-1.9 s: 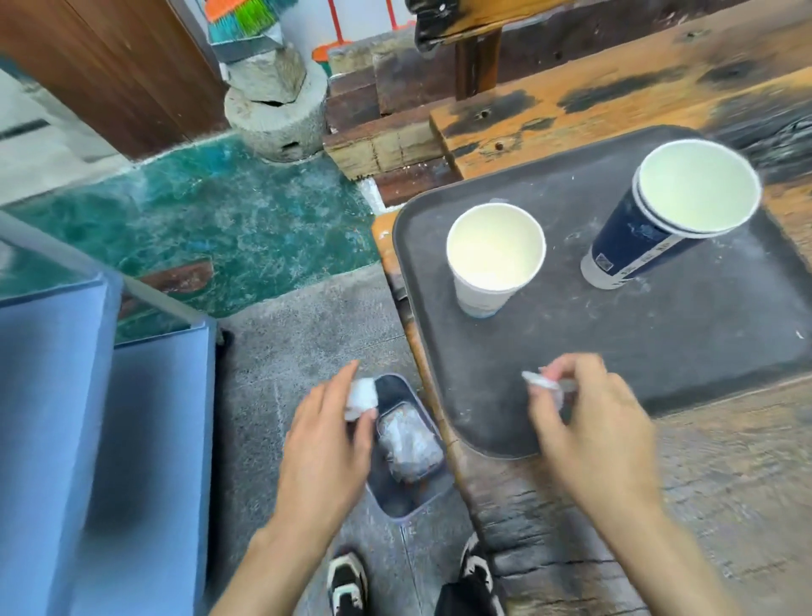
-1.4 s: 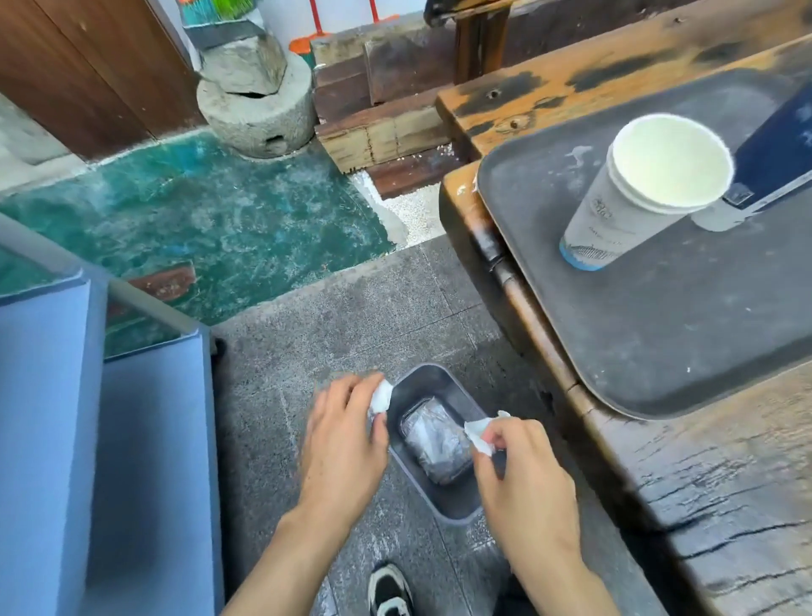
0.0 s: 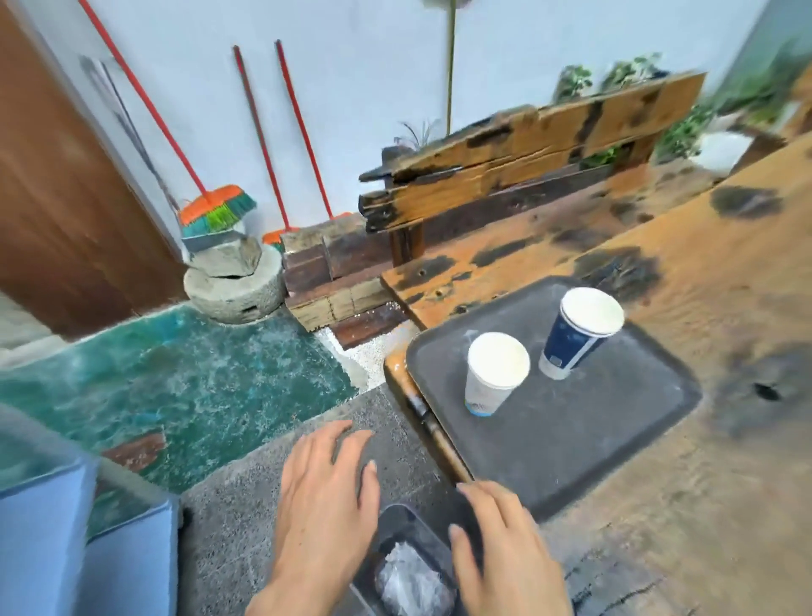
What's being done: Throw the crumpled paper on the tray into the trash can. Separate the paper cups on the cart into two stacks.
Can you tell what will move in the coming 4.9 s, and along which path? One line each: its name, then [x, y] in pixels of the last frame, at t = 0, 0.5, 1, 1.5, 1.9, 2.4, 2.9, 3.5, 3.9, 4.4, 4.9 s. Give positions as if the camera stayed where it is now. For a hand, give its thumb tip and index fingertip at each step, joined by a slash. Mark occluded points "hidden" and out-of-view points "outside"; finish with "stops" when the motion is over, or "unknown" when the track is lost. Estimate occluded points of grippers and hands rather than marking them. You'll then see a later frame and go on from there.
left hand: [370, 468]/[369, 438] [208, 557]/[162, 479] unknown
right hand: [446, 568]/[448, 512] [569, 422]/[571, 347] unknown

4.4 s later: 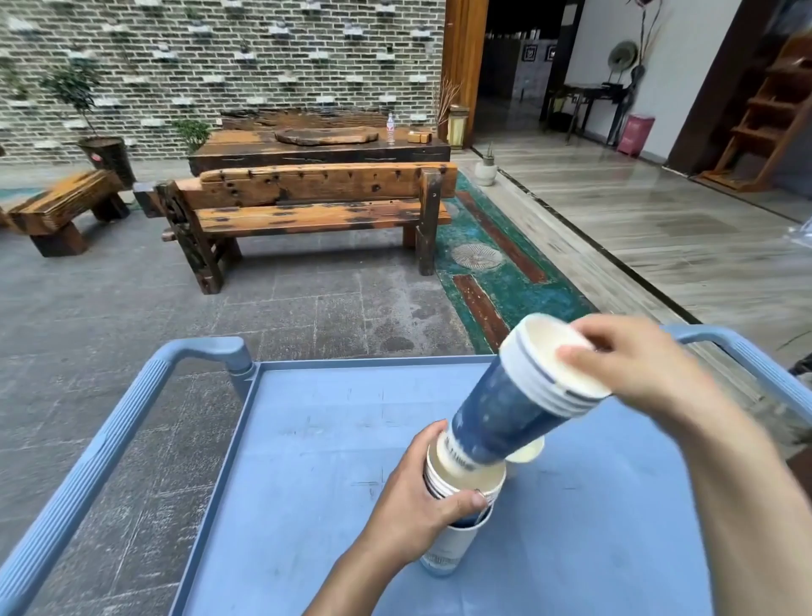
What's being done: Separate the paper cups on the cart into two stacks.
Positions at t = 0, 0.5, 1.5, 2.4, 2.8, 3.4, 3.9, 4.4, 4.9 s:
stack of four blue paper cups: [523, 391] [638, 463] stops
pair of nested white paper cups: [464, 475] [467, 483] [466, 472] [499, 440] [561, 370] [506, 416] [526, 418] stops
pair of nested blue paper cups: [469, 514] [452, 523] [454, 509] [443, 498] [436, 484] [418, 483] [416, 481] [427, 472] [767, 351]
white paper cup with light blue base: [449, 547] [451, 561] [446, 561] [418, 564] [414, 563] [406, 565] [407, 561] [405, 537] [411, 486]
left hand: [484, 502]/[455, 422] [484, 539]/[448, 440] [477, 530]/[456, 453] [465, 531]/[446, 451] [452, 526]/[428, 450] [433, 523]/[405, 449] [434, 515]/[402, 450] [425, 553]/[404, 478] [436, 533]/[406, 453]
right hand: [554, 353]/[559, 361] [694, 458]/[681, 452] [491, 461]/[486, 461] [531, 419]/[522, 423] [603, 346]/[595, 348] [540, 414]/[532, 402] [432, 408]/[441, 397] [446, 440]/[434, 437] outside

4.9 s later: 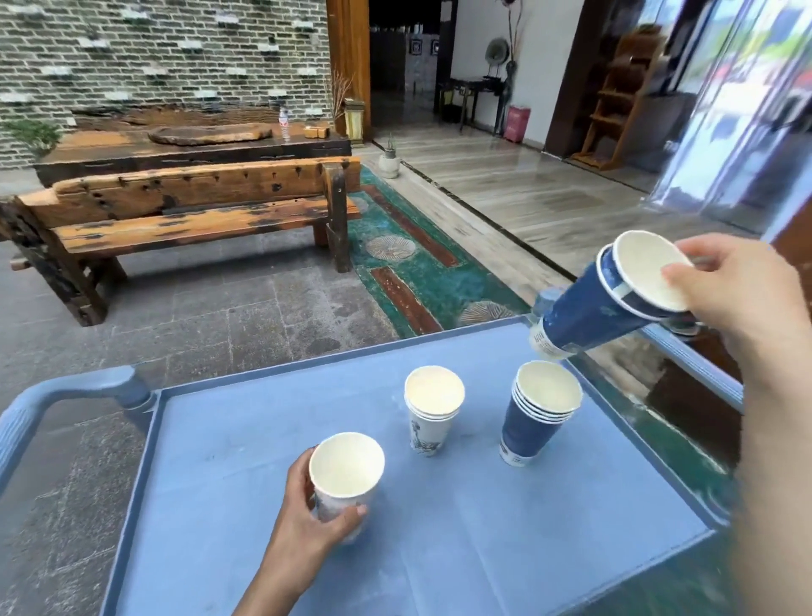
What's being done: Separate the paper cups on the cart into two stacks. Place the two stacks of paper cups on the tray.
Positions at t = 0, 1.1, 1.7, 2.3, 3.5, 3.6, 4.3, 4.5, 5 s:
white paper cup with drawing: [429, 434] [429, 434] [434, 446] [418, 454] hidden hidden hidden hidden hidden
stack of four blue paper cups: [537, 413] [537, 413] [549, 416] [545, 417] outside hidden hidden hidden hidden
pair of nested white paper cups: [434, 394] [434, 394] [434, 419] [426, 428] outside outside hidden hidden hidden
pair of nested blue paper cups: [612, 295] [540, 386] [548, 387] [543, 388] outside hidden hidden hidden hidden
white paper cup with light blue base: [345, 480] [442, 351] [442, 387] [431, 393] outside outside hidden hidden hidden
left hand: [369, 516]/[331, 448] [458, 378]/[426, 326] [462, 422]/[424, 361] [450, 438]/[415, 384] outside outside unknown
right hand: [662, 271]/[659, 255] [576, 368]/[560, 359] [589, 370]/[563, 361] [514, 438]/[543, 394] outside unknown

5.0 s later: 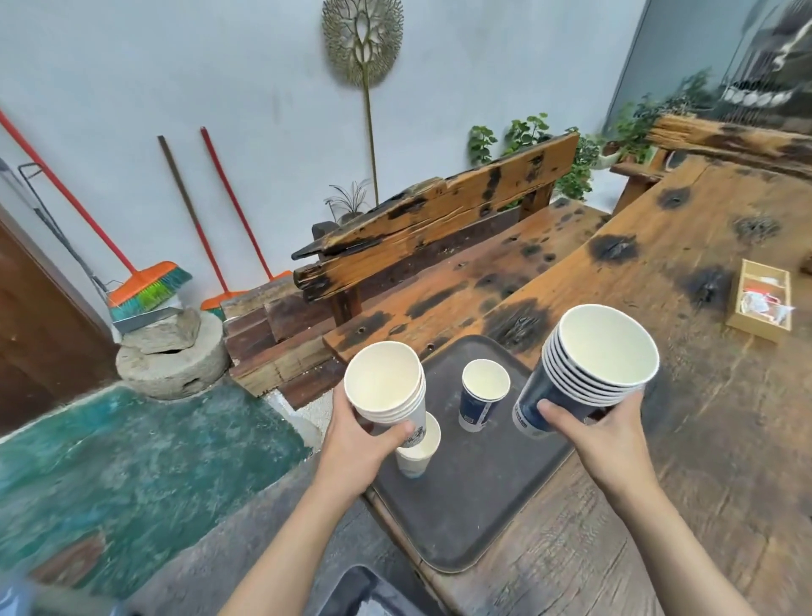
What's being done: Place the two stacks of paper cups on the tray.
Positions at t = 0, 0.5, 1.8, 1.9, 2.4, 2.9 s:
stack of four blue paper cups: [562, 395] [527, 356] [481, 403] stops
pair of nested blue paper cups: [605, 349] [552, 314] [494, 370] stops
white paper cup with light blue base: [383, 378] [412, 402] [420, 429] [417, 430] [420, 427] [434, 418]
left hand: [412, 429]/[368, 375] [440, 434]/[396, 389] [445, 460]/[410, 416] [442, 460]/[406, 419] [445, 459]/[406, 412] [457, 447]/[419, 408]
right hand: [534, 407]/[595, 354] [508, 365]/[548, 325] [481, 410]/[501, 365] stops

